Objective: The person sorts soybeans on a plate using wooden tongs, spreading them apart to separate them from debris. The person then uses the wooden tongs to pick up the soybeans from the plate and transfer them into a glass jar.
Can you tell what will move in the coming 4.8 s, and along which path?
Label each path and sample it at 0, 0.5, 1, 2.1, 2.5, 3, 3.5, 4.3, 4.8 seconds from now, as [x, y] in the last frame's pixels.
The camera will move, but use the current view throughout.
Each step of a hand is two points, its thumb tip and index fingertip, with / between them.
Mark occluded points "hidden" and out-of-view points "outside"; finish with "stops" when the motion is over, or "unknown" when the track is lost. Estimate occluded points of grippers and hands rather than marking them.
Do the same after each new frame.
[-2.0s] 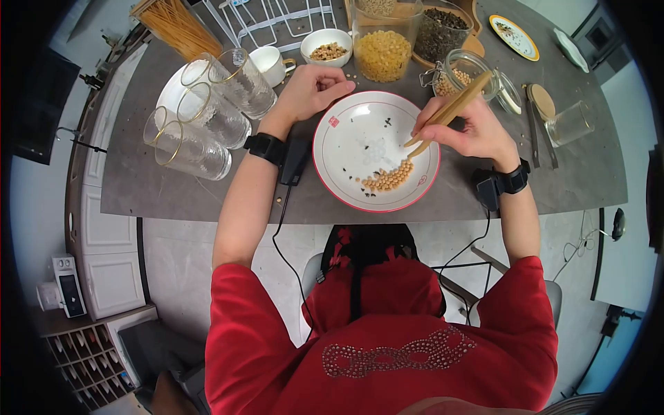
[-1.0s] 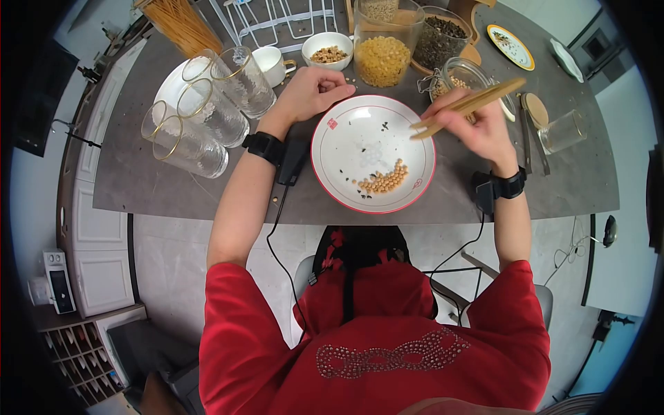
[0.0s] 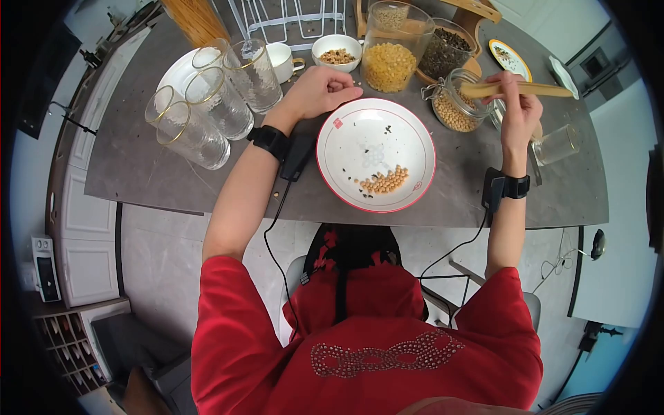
wooden tongs: [516, 89] [436, 133] [511, 88] [462, 108] [435, 127] [433, 127] [514, 89] [445, 118] [493, 107]
right hand: [499, 74]/[489, 77] [410, 151]/[412, 145] [484, 76]/[479, 77] [426, 121]/[428, 117] [407, 142]/[409, 137] [405, 143]/[405, 137] [492, 75]/[486, 74] [417, 130]/[419, 124] [463, 102]/[463, 97]

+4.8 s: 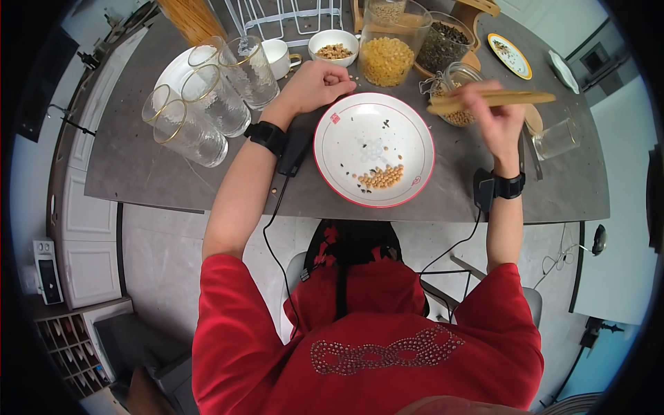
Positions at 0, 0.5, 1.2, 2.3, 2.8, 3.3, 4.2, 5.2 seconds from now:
wooden tongs: [492, 100] [430, 117] [481, 100] [451, 115] [428, 130] [527, 82] [449, 109] [417, 122]
right hand: [461, 95]/[461, 90] [405, 133]/[404, 126] [453, 102]/[450, 102] [424, 125]/[425, 122] [405, 157]/[403, 150] [503, 68]/[498, 70] [425, 125]/[423, 117] [392, 138]/[390, 131]

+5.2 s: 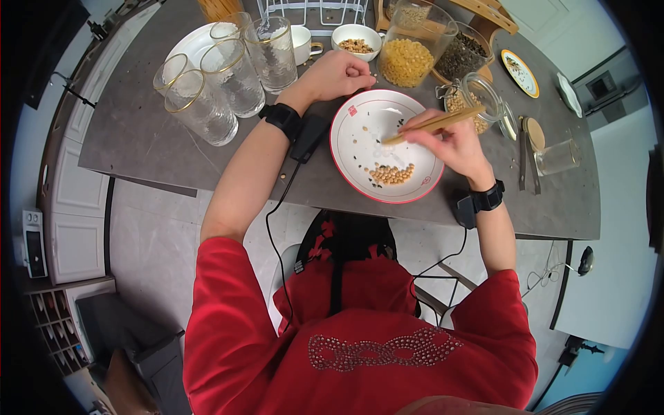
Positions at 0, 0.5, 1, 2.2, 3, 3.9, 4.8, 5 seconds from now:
wooden tongs: [434, 124] [418, 125] [464, 99] [453, 107] [436, 142] [461, 134] [541, 106] [514, 105]
right hand: [408, 136]/[407, 130] [397, 136]/[393, 118] [441, 96]/[438, 90] [431, 107]/[427, 102] [413, 161]/[411, 148] [434, 147]/[432, 134] [526, 89]/[526, 87] [499, 98]/[495, 91]

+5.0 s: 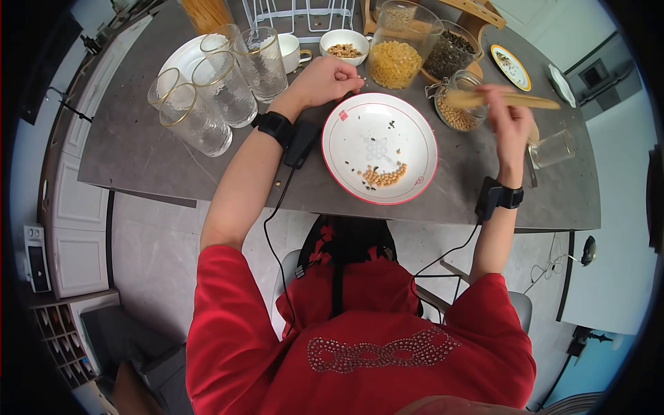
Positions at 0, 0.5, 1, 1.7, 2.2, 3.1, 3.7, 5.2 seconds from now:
wooden tongs: [503, 100] [443, 123] [510, 93] [442, 124] [505, 96] [480, 106] [457, 127] [444, 135]
right hand: [488, 94]/[484, 87] [421, 139]/[420, 132] [493, 85]/[488, 83] [420, 137]/[422, 134] [499, 87]/[486, 91] [458, 107]/[453, 105] [433, 139]/[430, 128] [422, 153]/[418, 147]

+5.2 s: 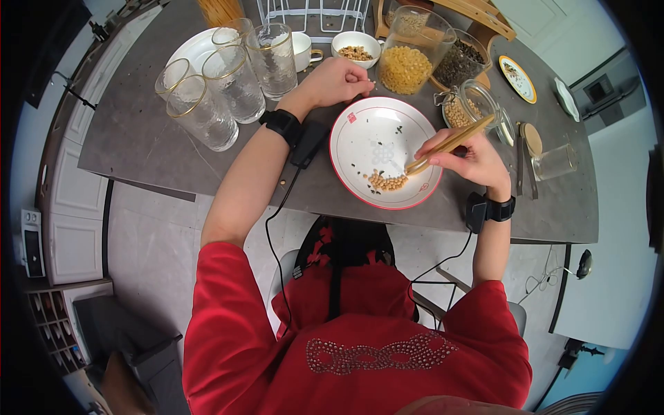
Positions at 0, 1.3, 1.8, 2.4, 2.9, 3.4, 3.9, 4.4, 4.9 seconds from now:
wooden tongs: [451, 143] [442, 133] [514, 109] [470, 137] [463, 127] [425, 141] [485, 118] [508, 114] [436, 151]
left hand: [369, 88]/[362, 94] [369, 87]/[360, 94] [372, 87]/[361, 95] [376, 103]/[362, 103] [376, 101]/[368, 102] [372, 98]/[365, 101] stops
right hand: [429, 160]/[425, 154] [421, 145]/[417, 137] [501, 96]/[490, 96] [441, 128]/[443, 120] [428, 130]/[433, 124] [400, 154]/[400, 141] [459, 105]/[460, 103] [485, 98]/[483, 100] [408, 171]/[405, 155]

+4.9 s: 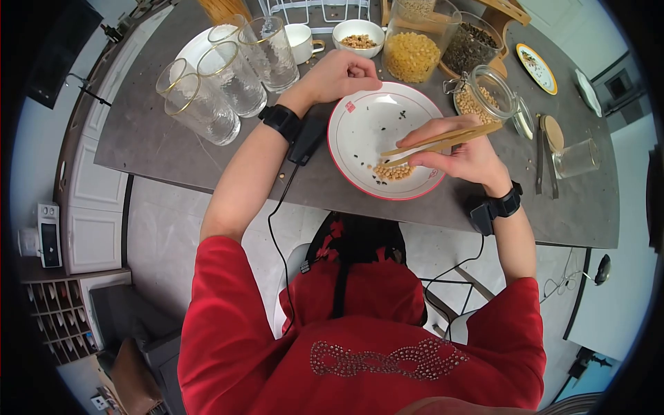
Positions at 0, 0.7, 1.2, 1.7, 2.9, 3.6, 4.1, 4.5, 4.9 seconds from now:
wooden tongs: [442, 141] [440, 133] [434, 137] [426, 142] [466, 121] [468, 117] [457, 118] [427, 148] [424, 135]
right hand: [411, 163]/[408, 146] [410, 149]/[405, 138] [408, 157]/[404, 147] [407, 165]/[400, 151] [435, 127]/[438, 122] [435, 128]/[437, 123] [426, 130]/[425, 119] [399, 171]/[393, 152] [398, 152]/[395, 145]

